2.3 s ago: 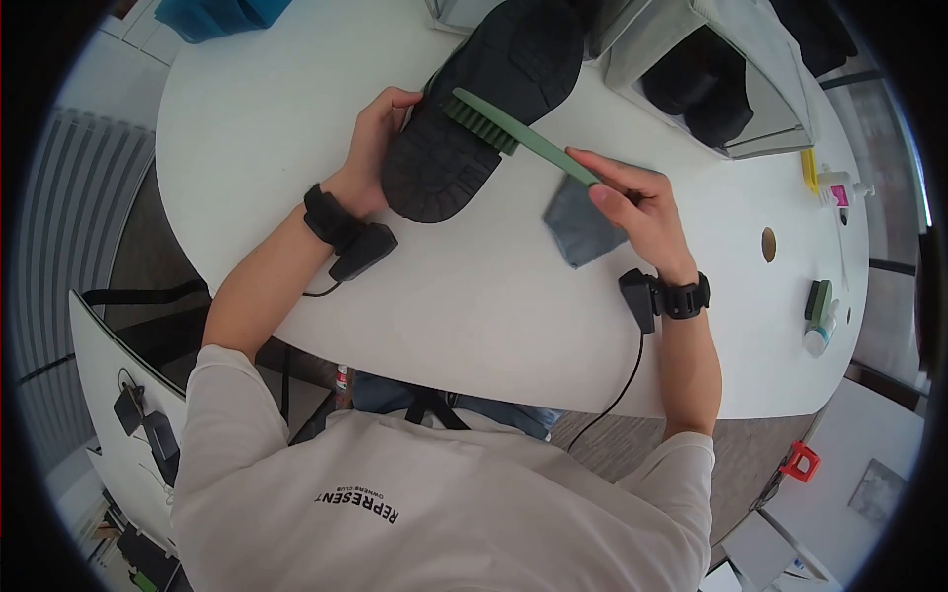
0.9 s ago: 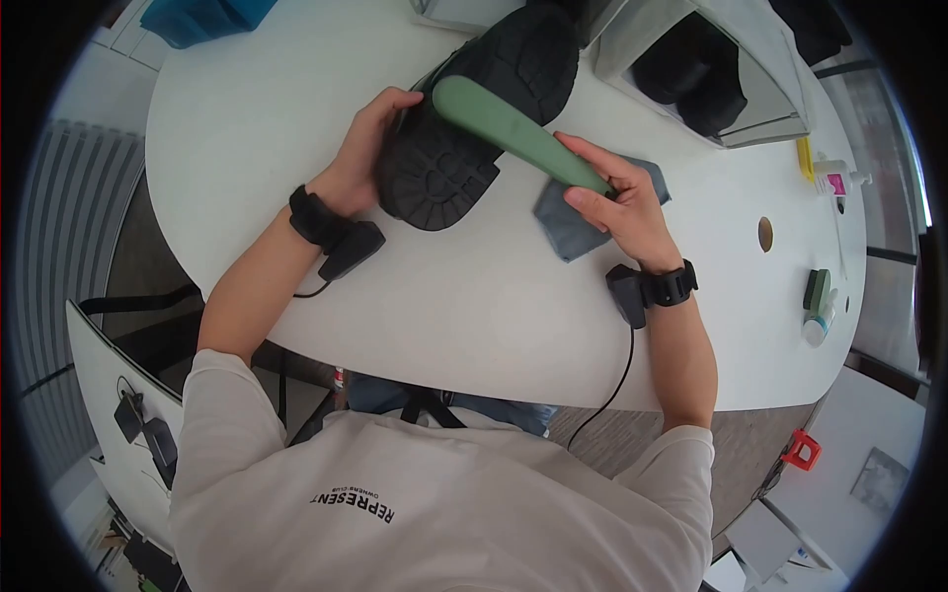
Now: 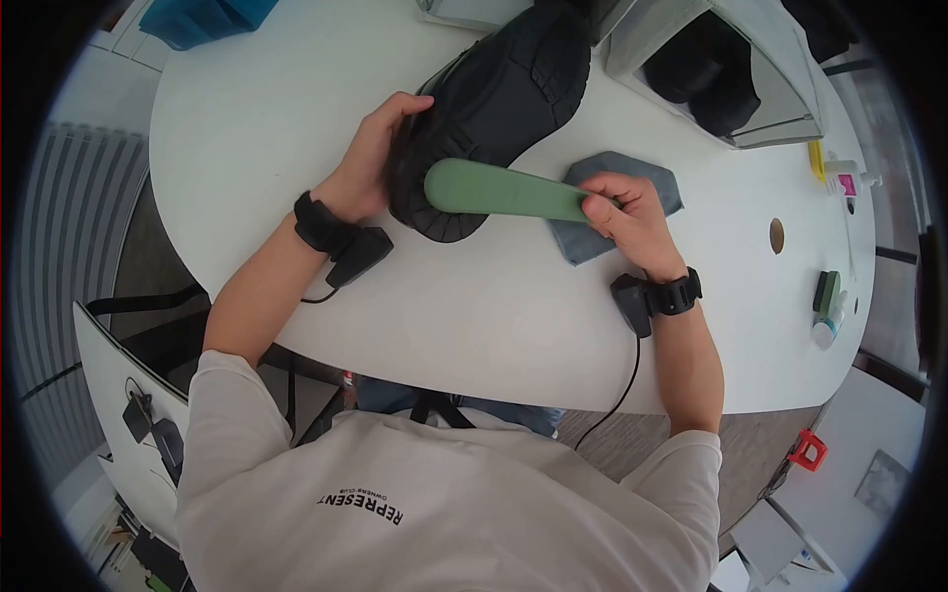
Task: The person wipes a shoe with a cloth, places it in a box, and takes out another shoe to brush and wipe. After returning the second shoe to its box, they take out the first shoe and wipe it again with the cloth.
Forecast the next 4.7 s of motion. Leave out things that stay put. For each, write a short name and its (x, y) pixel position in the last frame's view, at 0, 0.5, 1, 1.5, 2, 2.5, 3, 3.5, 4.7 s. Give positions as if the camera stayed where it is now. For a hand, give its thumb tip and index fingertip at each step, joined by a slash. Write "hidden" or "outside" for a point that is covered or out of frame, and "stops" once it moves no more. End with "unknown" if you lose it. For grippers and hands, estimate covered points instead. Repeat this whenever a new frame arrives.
black leather shoe: (486, 118) (484, 119) (472, 102) (467, 97) (476, 112) (476, 115) (475, 115) (475, 112) (466, 97)
green shoe brush: (515, 194) (518, 190) (531, 170) (532, 175) (537, 142) (515, 182) (521, 158) (511, 167) (513, 204)
left hand: (424, 95)/(454, 112) (417, 95)/(447, 110) (406, 91)/(439, 101) (399, 91)/(437, 101) (416, 96)/(449, 105) (420, 93)/(450, 110) (421, 92)/(453, 108) (419, 91)/(453, 107) (400, 89)/(434, 96)
right hand: (587, 189)/(572, 196) (584, 186)/(579, 206) (590, 182)/(582, 204) (590, 179)/(587, 208) (589, 180)/(585, 205) (579, 184)/(578, 216) (587, 187)/(569, 195) (580, 199)/(563, 198) (582, 199)/(581, 213)

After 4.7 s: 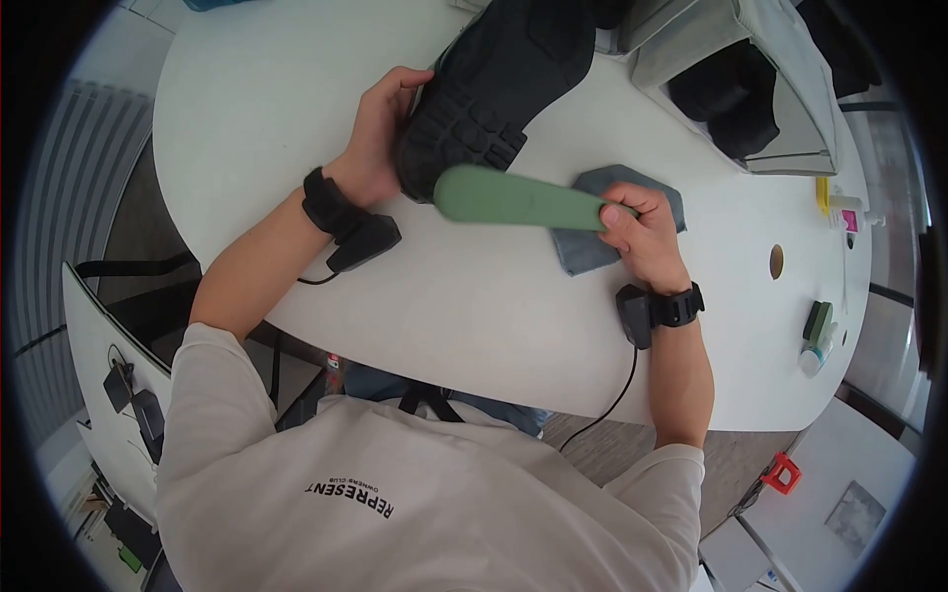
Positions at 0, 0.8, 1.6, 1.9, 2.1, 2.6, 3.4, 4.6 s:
green shoe brush: (527, 201) (531, 183) (527, 196) (520, 194) (530, 175) (524, 177) (540, 142) (518, 203)
right hand: (598, 205)/(594, 218) (605, 199)/(597, 216) (606, 195)/(598, 209) (605, 194)/(594, 207) (610, 192)/(599, 207) (601, 192)/(591, 210) (607, 183)/(593, 202) (597, 200)/(593, 218)

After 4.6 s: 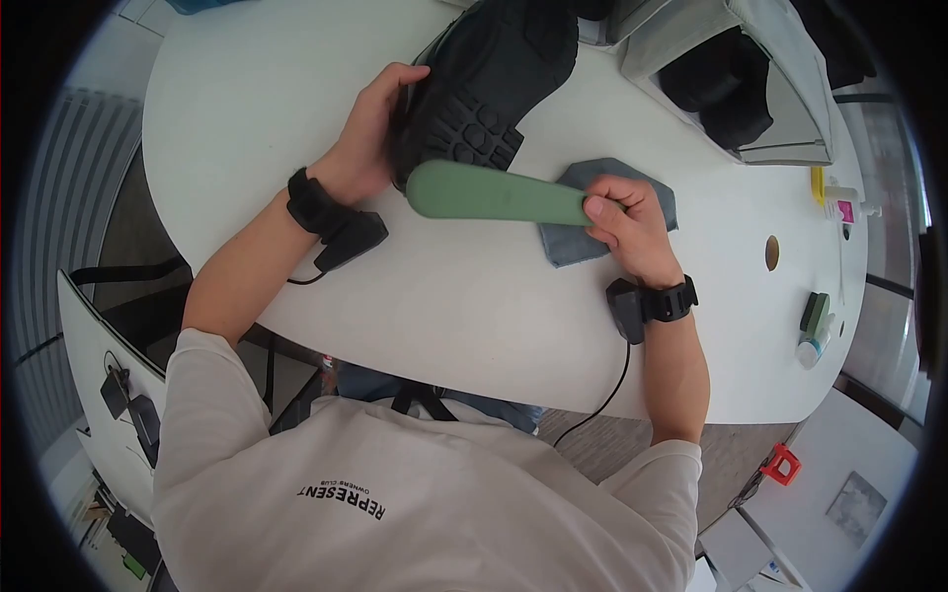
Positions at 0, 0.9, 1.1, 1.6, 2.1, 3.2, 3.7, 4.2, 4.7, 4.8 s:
black leather shoe: (481, 86) (477, 87) (473, 83) (459, 77) (426, 74) (498, 112) (494, 106) (492, 110) stops
green shoe brush: (505, 197) (512, 173) (517, 171) (523, 175) (569, 100) (576, 92) (601, 87) (588, 110) (625, 85) (641, 78)
left hand: (423, 63)/(454, 80) (416, 63)/(447, 77) (408, 63)/(443, 78) (392, 63)/(431, 78) (369, 75)/(409, 74) (433, 71)/(467, 87) (430, 69)/(463, 83) (430, 69)/(460, 84) (431, 68)/(463, 88) (433, 68)/(467, 90)
right hand: (586, 192)/(582, 211) (589, 189)/(579, 208) (596, 184)/(584, 206) (600, 186)/(592, 206) (628, 155)/(598, 175) (631, 154)/(603, 176) (648, 143)/(614, 160) (649, 147)/(623, 171) (662, 142)/(629, 153) (678, 138)/(642, 143)

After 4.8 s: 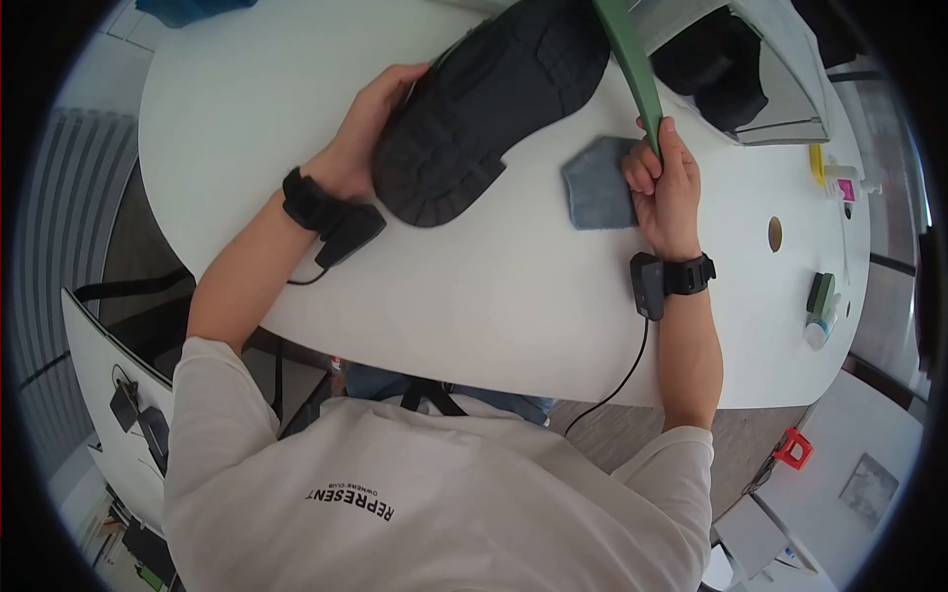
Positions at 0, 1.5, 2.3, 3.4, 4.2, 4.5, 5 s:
black leather shoe: (489, 107) (518, 101) (472, 116) stops
green shoe brush: (633, 62) (671, 68) (667, 72) (541, 184) (543, 166) (530, 209) (548, 241)
left hand: (425, 64)/(459, 84) (398, 119)/(381, 78) (376, 60)/(397, 47) (452, 91)/(456, 43) (438, 84)/(449, 44) stops
right hand: (673, 120)/(638, 128) (693, 122)/(675, 134) (692, 121)/(669, 135) (602, 174)/(596, 185) (605, 173)/(594, 178) (598, 185)/(586, 179) (607, 207)/(594, 197)

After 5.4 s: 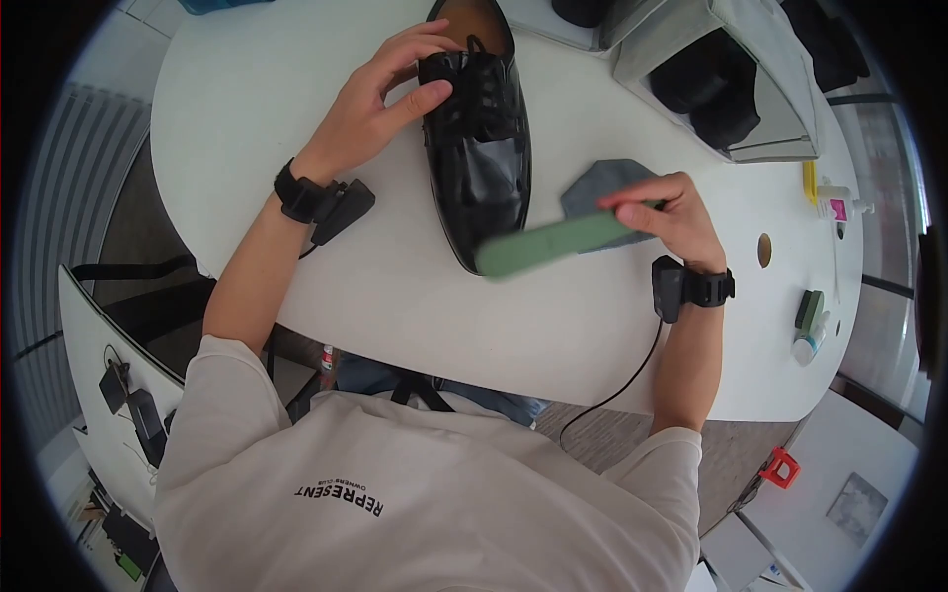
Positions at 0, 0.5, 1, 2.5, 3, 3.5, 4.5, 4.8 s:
black leather shoe: (476, 129) (470, 127) (457, 129) (450, 151) (444, 147) (445, 149) (436, 149) (436, 153)
green shoe brush: (563, 238) (555, 230) (548, 185) (553, 175) (552, 177) (548, 194) (571, 125) (547, 208)
left hand: (447, 88)/(458, 61) (429, 78)/(439, 59) (392, 49)/(411, 48) (401, 58)/(445, 55) (394, 58)/(439, 58) (395, 61)/(436, 59) (379, 57)/(429, 57) (381, 57)/(433, 60)
right hand: (618, 199)/(606, 191) (608, 197)/(597, 191) (606, 190)/(596, 200) (616, 181)/(613, 201) (612, 191)/(605, 201) (608, 188)/(602, 200) (627, 157)/(618, 171) (616, 186)/(607, 198)

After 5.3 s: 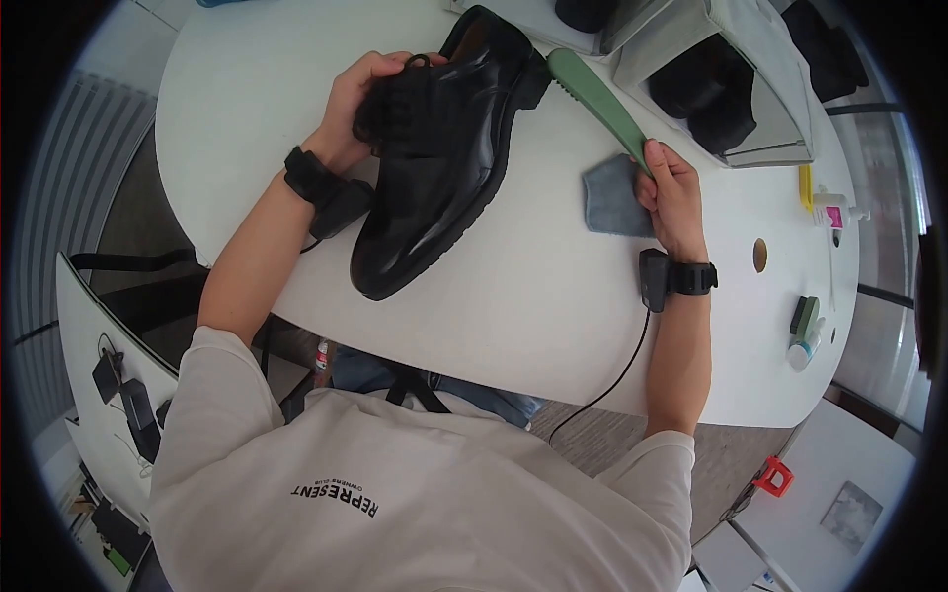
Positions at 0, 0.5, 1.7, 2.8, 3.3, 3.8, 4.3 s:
green shoe brush: (606, 108) (582, 135) (608, 104) (550, 118) (517, 148) (500, 190) (515, 188)
left hand: (400, 57)/(447, 64) (404, 57)/(449, 64) (404, 55)/(436, 67) (416, 52)/(462, 58) (419, 59)/(464, 65) (422, 59)/(460, 70) (417, 56)/(467, 60)
right hand: (650, 142)/(631, 162) (640, 156)/(629, 178) (651, 140)/(625, 159) (613, 158)/(596, 174) (591, 175)/(575, 188) (582, 192)/(565, 197) (593, 173)/(571, 177)

